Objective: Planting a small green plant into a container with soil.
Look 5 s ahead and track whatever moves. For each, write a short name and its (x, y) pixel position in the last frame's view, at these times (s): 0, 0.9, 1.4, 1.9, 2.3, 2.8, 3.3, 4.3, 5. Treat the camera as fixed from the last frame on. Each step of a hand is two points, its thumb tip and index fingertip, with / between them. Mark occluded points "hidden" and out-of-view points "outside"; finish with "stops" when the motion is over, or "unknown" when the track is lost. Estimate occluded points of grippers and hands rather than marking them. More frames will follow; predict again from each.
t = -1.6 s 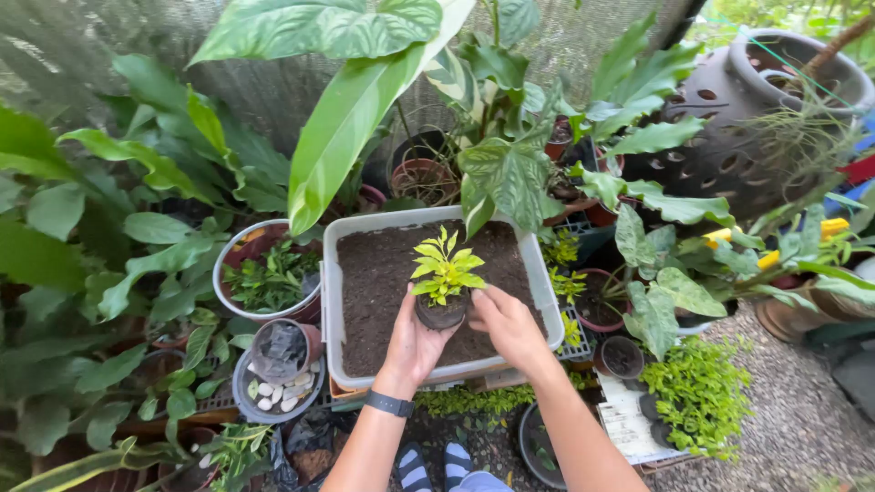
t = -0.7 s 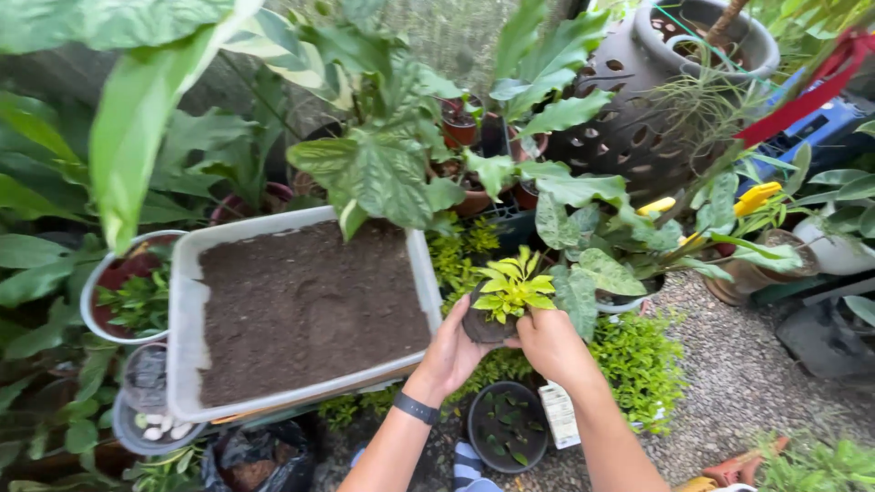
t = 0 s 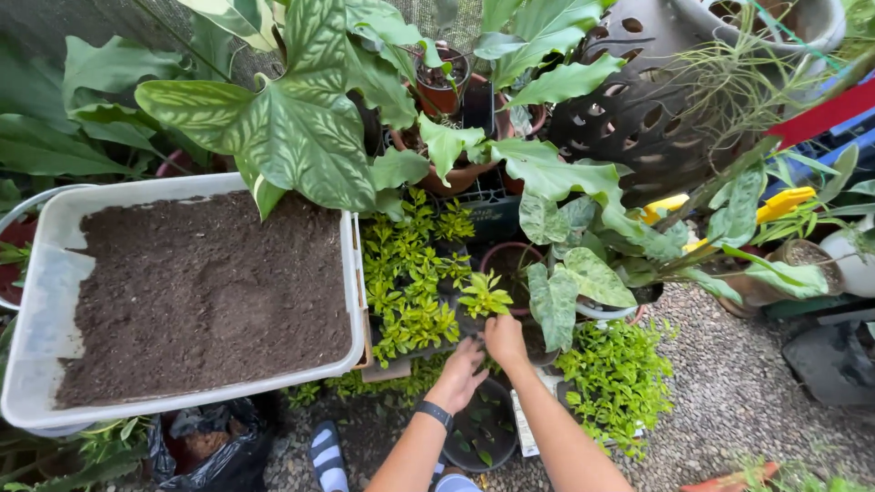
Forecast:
small yellow-green plant in dark pot: (479, 303) (459, 310) (447, 309) hidden hidden hidden hidden hidden hidden
left hand: (480, 354)/(475, 335) (469, 350)/(469, 343) (431, 386)/(442, 363) (130, 439)/(107, 416) (122, 460)/(126, 448) (151, 422)/(160, 413) (43, 455)/(51, 439) outside/(137, 470) (77, 404)/(88, 398)
right hand: (492, 315)/(492, 314) (473, 313)/(470, 301) (425, 334)/(427, 323) (164, 396)/(147, 371) (114, 382)/(99, 362) (160, 374)/(168, 368) (143, 317)/(129, 311) (58, 446)/(48, 395) outside

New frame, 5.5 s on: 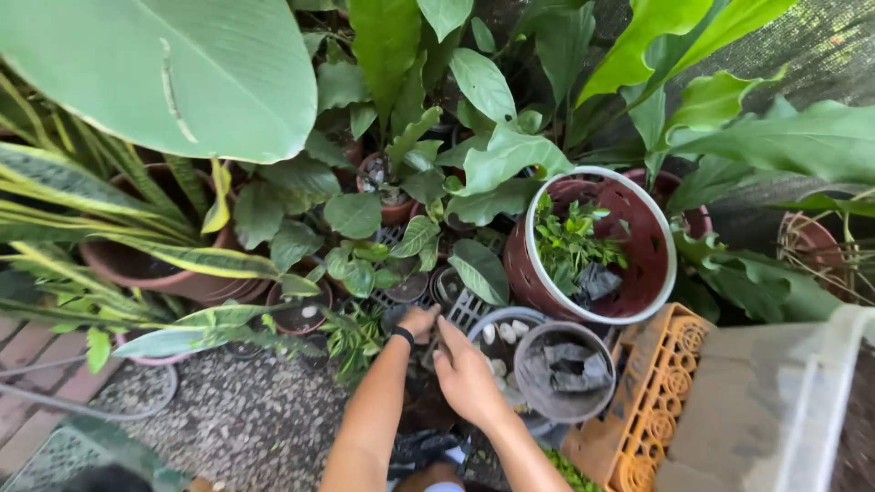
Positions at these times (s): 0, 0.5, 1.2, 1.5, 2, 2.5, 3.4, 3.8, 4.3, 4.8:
small white square pot: hidden (443, 308) (429, 320) (406, 328) (357, 339) (470, 355) (508, 339) (509, 336) (521, 344) (530, 337)
stack of small nested pots: (448, 286) (442, 314) (427, 331) (411, 339) (377, 358) (500, 390) (517, 364) (516, 361) (521, 372) (522, 379)
round gray pot with dark scraps: (563, 370) (563, 370) (563, 370) (563, 370) (563, 370) (584, 337) (590, 340) (578, 343) (584, 348) (584, 348)
left hand: (440, 304)/(433, 324) (447, 318)/(441, 322) (430, 331)/(436, 334) (401, 337)/(412, 325) (350, 363)/(354, 345) (458, 374)/(450, 351) (497, 352)/(474, 317) (493, 328)/(477, 298) (499, 330)/(486, 325) (507, 316)/(493, 322)
right hand: (440, 352)/(443, 319) (428, 368)/(425, 332) (427, 367)/(421, 325) (440, 359)/(428, 325) (534, 424)/(528, 392) (595, 378)/(599, 361) (567, 387)/(582, 367) (556, 387)/(582, 357) (545, 354)/(560, 349) (560, 341)/(576, 334)

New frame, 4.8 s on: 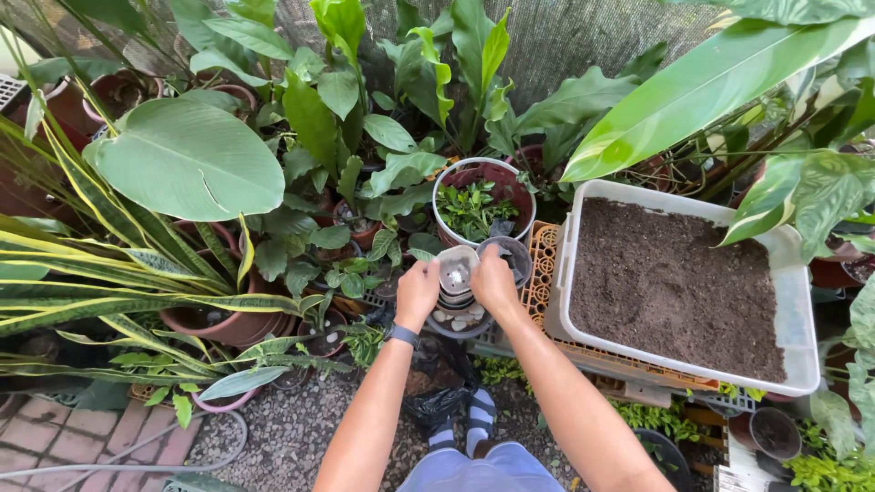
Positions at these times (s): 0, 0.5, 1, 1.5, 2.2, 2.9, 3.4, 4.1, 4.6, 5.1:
small white square pot: (458, 271) (517, 250) (680, 310) (683, 308) (665, 303) (657, 301) (660, 303) (663, 303) (713, 303) (699, 294)
stack of small nested pots: (455, 295) (475, 291) stops
left hand: (435, 260)/(432, 271) (512, 288)/(488, 221) (663, 341)/(670, 282) (662, 335)/(674, 274) (649, 335)/(652, 271) (644, 333)/(642, 271) (646, 335)/(646, 273) (649, 333)/(649, 274) (690, 331)/(704, 271) (671, 330)/(667, 266)
right hand: (478, 266)/(488, 258) (545, 248)/(549, 237) (721, 290)/(714, 278) (667, 297)/(653, 258) (644, 261)/(635, 233) (637, 311)/(620, 284) (686, 353)/(652, 327) (676, 329)/(665, 285) (733, 319)/(727, 286) (730, 313)/(732, 271)

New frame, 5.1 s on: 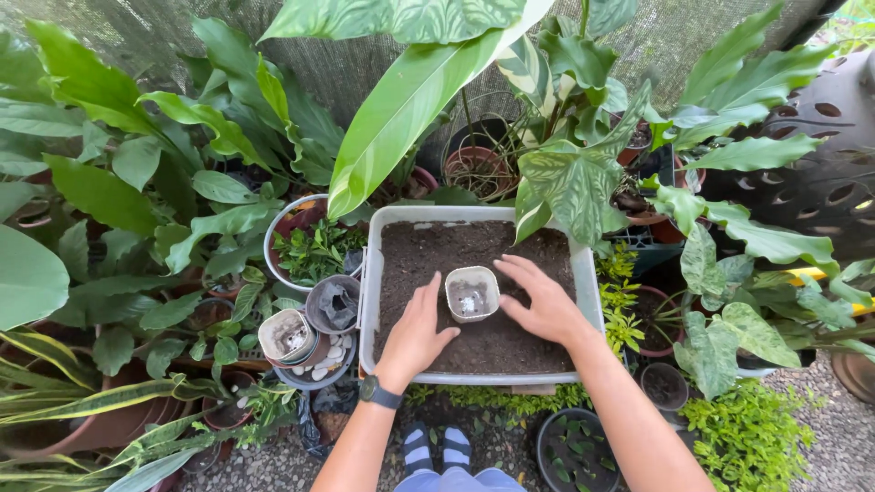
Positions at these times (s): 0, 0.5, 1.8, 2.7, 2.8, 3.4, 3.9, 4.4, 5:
left hand: (456, 334)/(436, 273) (442, 370)/(462, 334) (440, 339)/(430, 291) (457, 325)/(433, 270) (461, 327)/(431, 270) (461, 320)/(435, 271) (465, 328)/(443, 276) stops
right hand: (503, 303)/(498, 263) (488, 310)/(495, 288) (464, 325)/(483, 314) (487, 323)/(487, 279) (511, 313)/(503, 262) (510, 345)/(497, 325) (474, 296)/(458, 278) (459, 280)/(451, 269) (467, 290)/(458, 273)

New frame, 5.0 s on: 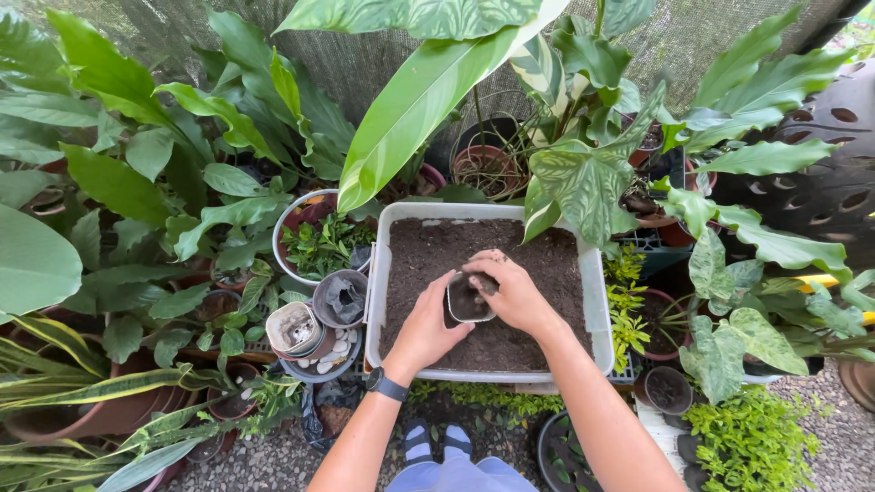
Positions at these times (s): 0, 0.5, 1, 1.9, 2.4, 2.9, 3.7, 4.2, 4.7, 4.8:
right hand: (475, 285)/(466, 267) (493, 283)/(472, 255) (472, 282)/(468, 272) (486, 356)/(503, 330) (512, 346)/(503, 331) (472, 295)/(463, 276) (480, 281)/(472, 261) (479, 282)/(489, 272) (471, 290)/(487, 285) (473, 289)/(484, 284)

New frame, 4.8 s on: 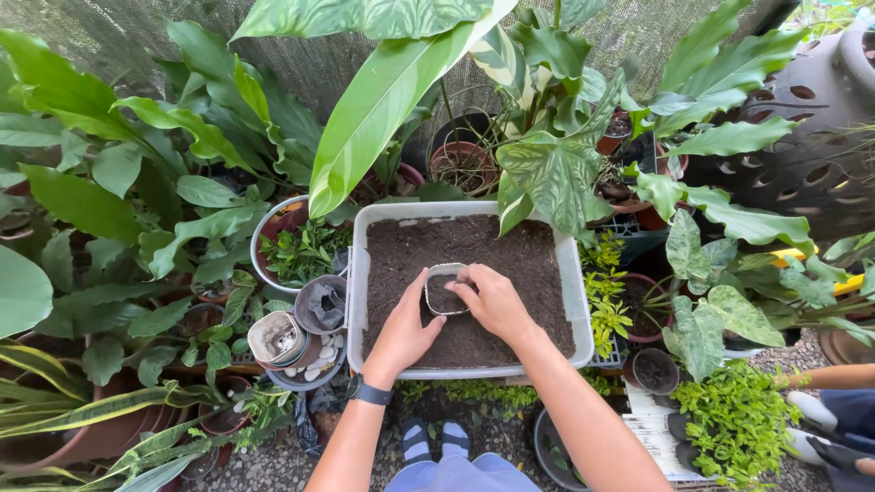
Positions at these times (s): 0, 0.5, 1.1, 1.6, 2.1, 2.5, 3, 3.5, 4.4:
left hand: (444, 320)/(424, 266) (445, 314)/(423, 268) (445, 315)/(423, 269) (447, 319)/(422, 267) (443, 316)/(422, 269) (445, 320)/(423, 271) (425, 298)/(420, 301) (412, 298)/(410, 293) (422, 302)/(428, 286)
right hand: (452, 287)/(463, 282) (473, 272)/(469, 258) (471, 338)/(478, 316) (488, 356)/(479, 338) (451, 293)/(441, 278) (452, 303)/(441, 295) (455, 287)/(451, 276) (455, 281)/(447, 271) (482, 359)/(482, 362)

